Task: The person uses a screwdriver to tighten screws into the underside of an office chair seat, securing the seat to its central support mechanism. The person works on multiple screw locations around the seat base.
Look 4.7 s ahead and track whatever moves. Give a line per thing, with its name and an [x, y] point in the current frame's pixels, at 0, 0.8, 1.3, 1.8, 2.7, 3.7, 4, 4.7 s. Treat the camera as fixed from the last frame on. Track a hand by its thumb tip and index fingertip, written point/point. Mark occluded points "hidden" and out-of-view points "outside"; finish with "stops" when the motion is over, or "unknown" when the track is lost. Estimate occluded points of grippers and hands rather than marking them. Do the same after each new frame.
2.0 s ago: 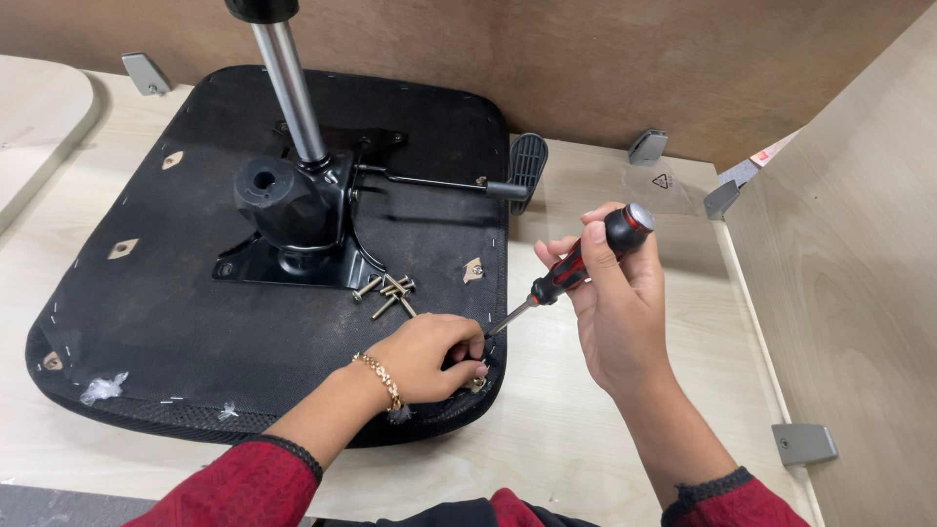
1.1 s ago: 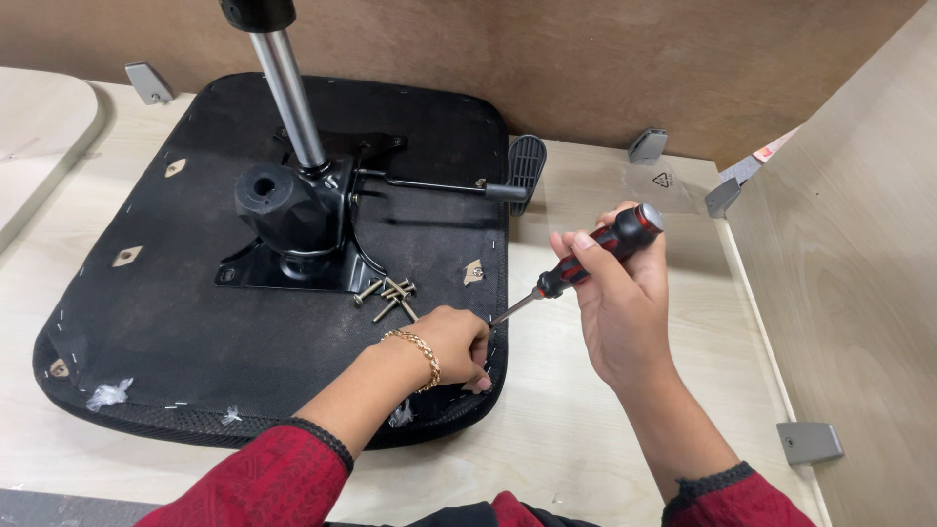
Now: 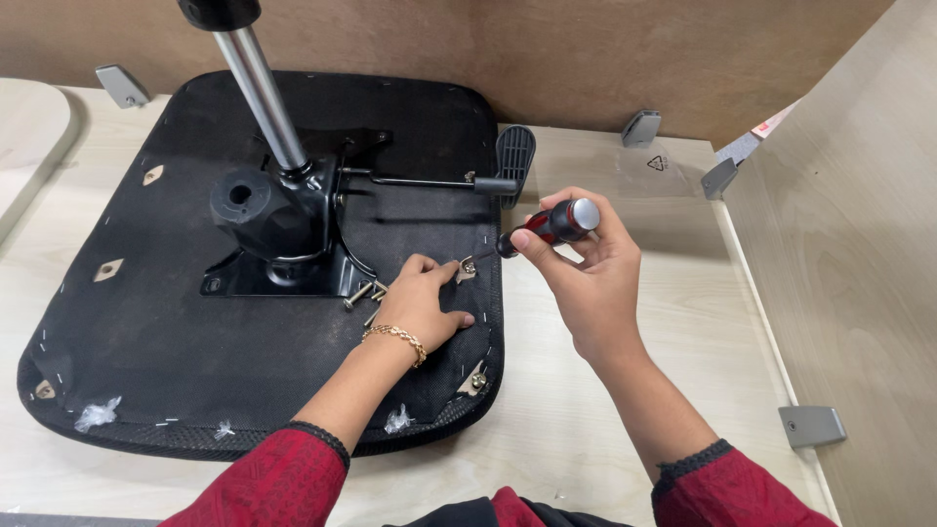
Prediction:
red and black screwdriver: [539, 233] [539, 239] [542, 238] [528, 240] [504, 212] [489, 202] [491, 208] [483, 196]
right hand: [518, 238]/[542, 205] [521, 245]/[544, 213] [529, 243]/[546, 216] [507, 251]/[535, 200] [466, 212]/[494, 182] [465, 203]/[474, 179] [454, 210]/[475, 187] [475, 205]/[495, 156]

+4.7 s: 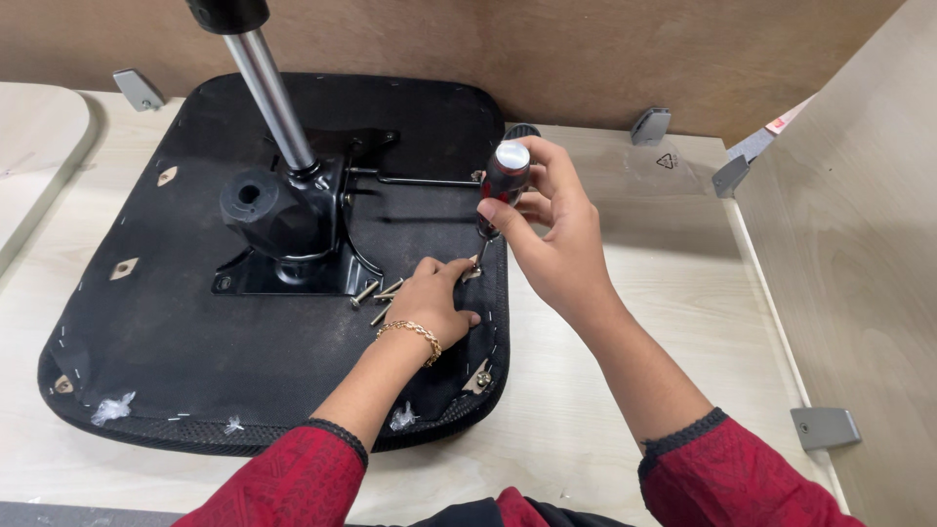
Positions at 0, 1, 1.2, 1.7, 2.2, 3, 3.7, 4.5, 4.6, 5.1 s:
red and black screwdriver: [496, 196] [503, 187] [512, 190] [508, 198] [509, 198] [510, 196] [508, 205] [611, 228] [617, 229] [624, 231]
left hand: [478, 323]/[471, 262] [504, 236]/[494, 207] [507, 239]/[500, 196] [502, 235]/[505, 196] [505, 241]/[507, 197] [494, 231]/[501, 193] [477, 279]/[480, 258] [482, 277]/[468, 256] [485, 278]/[468, 255] [481, 266]/[465, 250]
right hand: [488, 205]/[508, 155] [486, 188]/[502, 139] [512, 176]/[532, 127] [507, 195]/[515, 144] [511, 199]/[517, 145] [509, 192]/[520, 137] [478, 211]/[508, 163] [649, 205]/[658, 197] [654, 209]/[661, 203] [677, 210]/[674, 215]

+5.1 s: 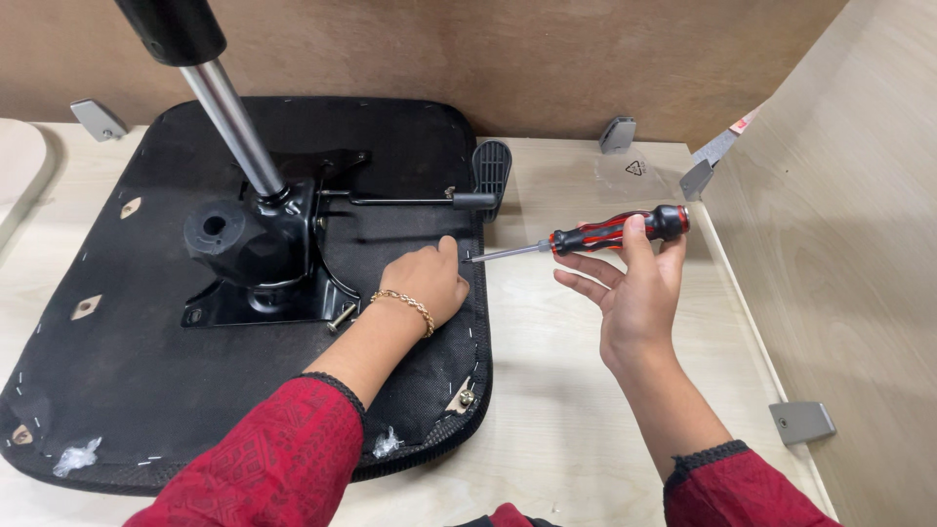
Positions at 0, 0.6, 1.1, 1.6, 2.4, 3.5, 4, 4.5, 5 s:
red and black screwdriver: [590, 237] [587, 245] [556, 258] [528, 238] [501, 123] [481, 131] [477, 122] [483, 125] [478, 115]
brass-colored screw: hidden [412, 281] [376, 312] [338, 344] stops
left hand: [457, 278]/[441, 263] [430, 276]/[425, 276] [334, 342]/[337, 335] [329, 365]/[325, 324] stops
right hand: [638, 215]/[637, 219] [640, 225]/[635, 227] [606, 239]/[606, 243] [540, 232]/[583, 221] [493, 129]/[536, 83] [475, 145]/[502, 96] [471, 138]/[497, 84] [478, 139]/[506, 90] [470, 131]/[501, 76]

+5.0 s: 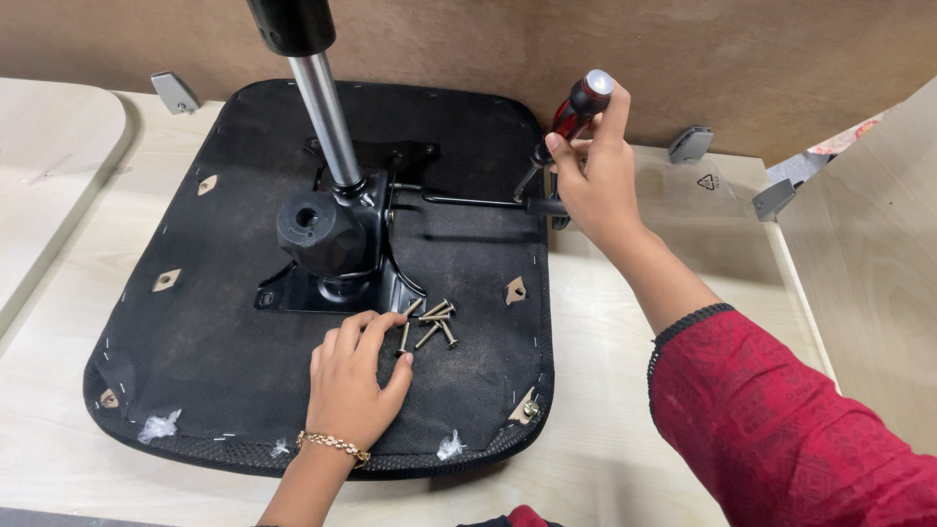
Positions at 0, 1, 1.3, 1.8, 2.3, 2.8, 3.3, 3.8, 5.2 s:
red and black screwdriver: [567, 122] [555, 107] [559, 102] [535, 95] [526, 96] [536, 92] [521, 96] [531, 93] [534, 94]
left hand: [407, 360]/[398, 320] [407, 358]/[399, 320] [407, 359]/[400, 321] [408, 359]/[401, 322] [409, 359]/[402, 322] [409, 359]/[402, 321] [408, 360]/[402, 323] [409, 360]/[402, 323] [494, 167]/[497, 167]
right hand: [556, 137]/[597, 84] [530, 110]/[577, 76] [539, 95]/[558, 78] [511, 116]/[542, 72] [512, 122]/[530, 95] [514, 116]/[526, 92] [511, 119]/[518, 100] [522, 121]/[517, 100] [511, 119]/[528, 89]

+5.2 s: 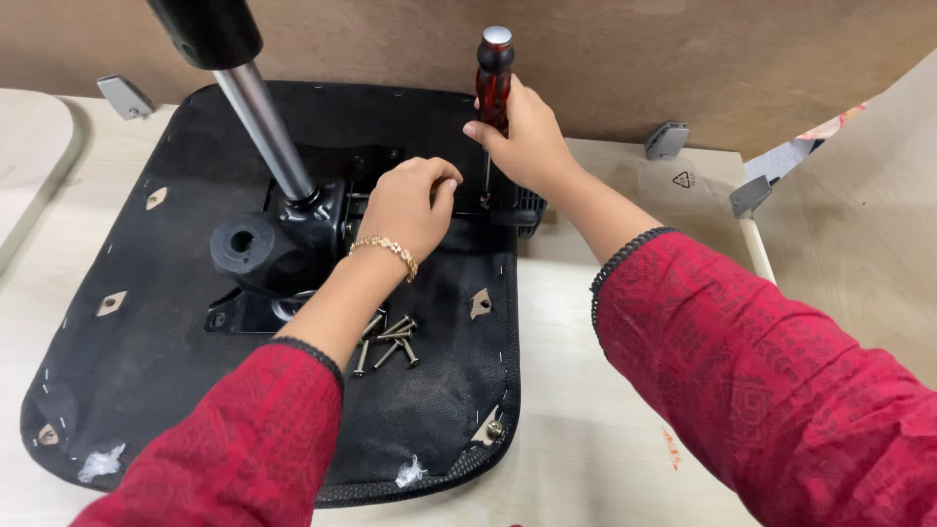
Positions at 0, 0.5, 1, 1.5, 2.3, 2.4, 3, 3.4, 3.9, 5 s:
red and black screwdriver: [492, 102] [499, 92] [549, 87] [551, 89] [557, 96] [557, 95] [591, 140] [598, 221] [542, 294] [489, 344]
brass-colored screw: [485, 201] [486, 191] hidden hidden hidden hidden [418, 209] [386, 270] [347, 343] hidden
left hand: [449, 183]/[453, 182] [480, 202]/[483, 184] [489, 199]/[475, 195] [493, 197]/[476, 190] [482, 182]/[468, 185] [479, 186]/[464, 184] [416, 200]/[412, 195] [370, 307]/[376, 306] [339, 378]/[335, 334] [366, 366]/[378, 362]
right hand: [469, 128]/[485, 97] [491, 122]/[506, 93] [528, 96]/[552, 82] [528, 98]/[554, 82] [534, 102]/[558, 87] [533, 103]/[559, 90] [573, 136]/[585, 137] [584, 215]/[591, 213] [529, 289]/[540, 284] [469, 338]/[493, 328]

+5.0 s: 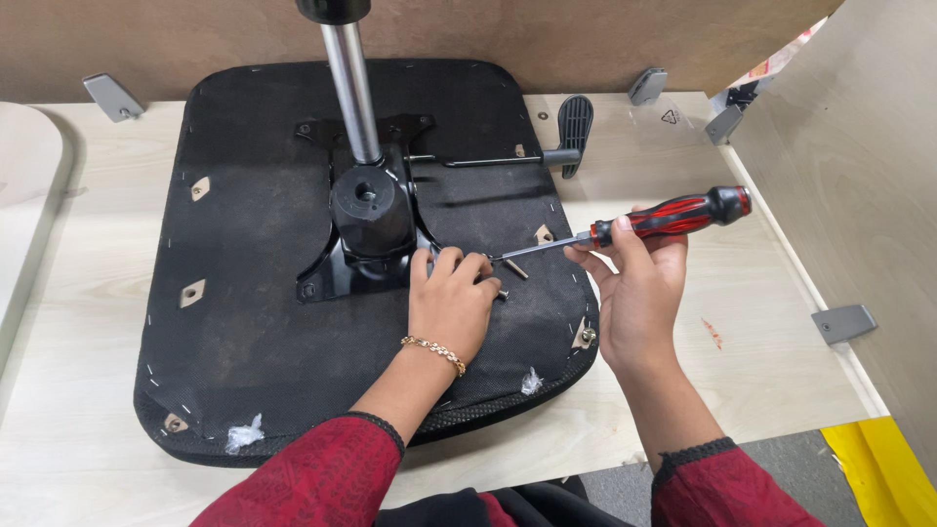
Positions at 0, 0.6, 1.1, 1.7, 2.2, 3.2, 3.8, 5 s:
red and black screwdriver: [637, 225] [579, 225] [387, 236] [334, 234] [301, 227] [169, 241] [156, 255] [123, 248]
brass-colored screw: hidden [344, 313] [222, 343] [157, 302] [179, 300] [186, 299] [155, 296] [165, 303]
left hand: [490, 290]/[497, 285] [333, 318]/[333, 306] [224, 352]/[231, 339] [167, 303]/[153, 293] [179, 311]/[162, 281] [193, 306]/[156, 281] [193, 304]/[158, 283] [196, 311]/[176, 293]
right hand: [622, 222]/[635, 214] [569, 220]/[583, 207] [373, 244]/[381, 216] [310, 253]/[328, 215] [279, 248]/[292, 209] [137, 261]/[158, 234] [129, 287]/[140, 250] [98, 278]/[86, 207]

